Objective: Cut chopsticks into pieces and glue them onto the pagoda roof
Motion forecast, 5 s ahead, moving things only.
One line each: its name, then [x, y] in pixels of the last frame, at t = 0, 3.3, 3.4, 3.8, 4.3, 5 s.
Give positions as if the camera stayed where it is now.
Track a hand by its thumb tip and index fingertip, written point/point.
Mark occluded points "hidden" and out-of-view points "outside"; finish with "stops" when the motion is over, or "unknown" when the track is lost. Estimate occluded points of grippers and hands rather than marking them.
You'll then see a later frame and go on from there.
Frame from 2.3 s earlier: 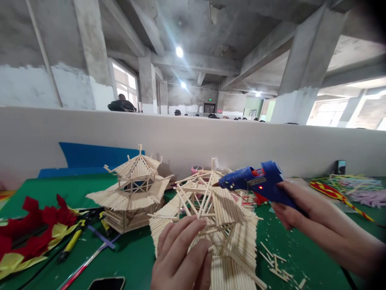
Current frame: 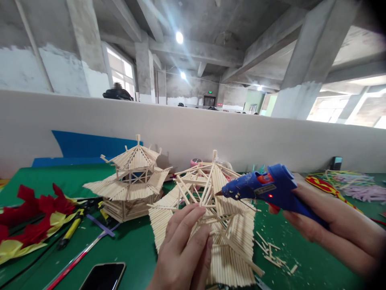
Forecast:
blue hot glue gun: [268, 187] hidden [272, 195] [266, 184] [260, 175] [253, 164]

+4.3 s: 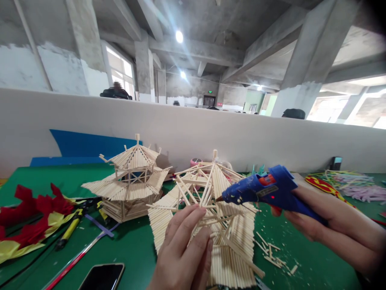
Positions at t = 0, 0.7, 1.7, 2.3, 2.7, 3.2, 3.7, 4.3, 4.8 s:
blue hot glue gun: [262, 176] [254, 164] [256, 161] [314, 192] [311, 246] hidden hidden hidden hidden
short chopstick piece: hidden hidden hidden hidden [203, 246] [214, 202] [216, 197] [214, 192] [213, 190]
left hand: [202, 241]/[214, 235] [200, 240]/[212, 234] [200, 242]/[214, 236] [203, 252]/[214, 242] [203, 222]/[207, 226] [221, 182]/[224, 193] [219, 181]/[221, 194] [215, 184]/[217, 191] [232, 201]/[224, 219]

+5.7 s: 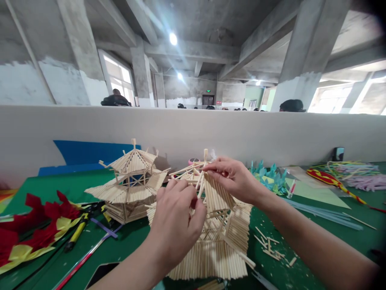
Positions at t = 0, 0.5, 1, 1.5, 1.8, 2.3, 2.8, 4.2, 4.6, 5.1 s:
left hand: [198, 198]/[195, 213] [199, 198]/[197, 214] [204, 199]/[200, 214] [198, 212]/[202, 212] [198, 210]/[204, 210] [198, 213]/[207, 209] [202, 218]/[207, 211] [203, 215]/[206, 211] [202, 217]/[207, 211] [203, 219]/[207, 207]
right hand: [211, 173]/[202, 171] [210, 175]/[200, 173] [209, 179]/[199, 176] [209, 178]/[198, 176] [209, 179]/[198, 177] [209, 178]/[199, 176] [210, 175]/[200, 174] [210, 179]/[199, 179] [215, 171]/[206, 166] [204, 176]/[204, 166]

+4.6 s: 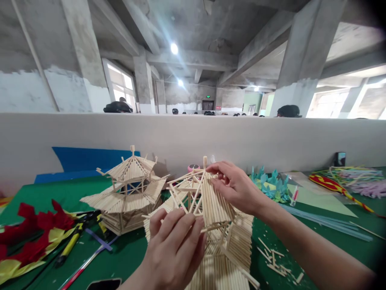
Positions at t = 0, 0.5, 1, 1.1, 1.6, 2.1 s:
left hand: [201, 230]/[206, 224] [203, 233]/[207, 219] [205, 232]/[209, 219] [204, 232]/[209, 218] [172, 281]/[181, 262] outside
right hand: [214, 180]/[205, 174] [203, 185]/[204, 175] [204, 186]/[204, 175] [204, 185]/[204, 175] [302, 203]/[296, 191] outside

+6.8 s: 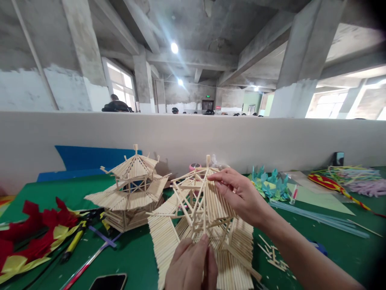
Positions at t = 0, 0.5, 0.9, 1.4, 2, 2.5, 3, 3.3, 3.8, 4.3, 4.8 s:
long wooden chopstick: [204, 217] [206, 222] [207, 222] [206, 221] [207, 222] [207, 223] stops
right hand: [217, 184]/[206, 181] [215, 190]/[201, 187] [213, 193]/[201, 189] [216, 191]/[202, 185] [220, 188]/[206, 183] [214, 197]/[200, 199] [213, 197]/[202, 200] [213, 196]/[203, 201] [213, 196]/[201, 197] [222, 187]/[207, 181] [219, 189]/[203, 182]

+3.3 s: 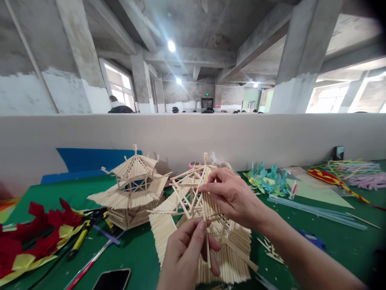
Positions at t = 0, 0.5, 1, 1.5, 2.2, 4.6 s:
long wooden chopstick: [206, 223] [206, 223] [205, 222] [205, 221] [206, 222] outside
left hand: [208, 221]/[214, 227] [207, 216]/[218, 226] [209, 215]/[216, 228] [208, 216]/[216, 228] [207, 216]/[217, 226] outside
right hand: [210, 193]/[200, 197] [210, 193]/[198, 194] [218, 184]/[204, 179] [215, 185]/[200, 180] [209, 189]/[198, 191] outside

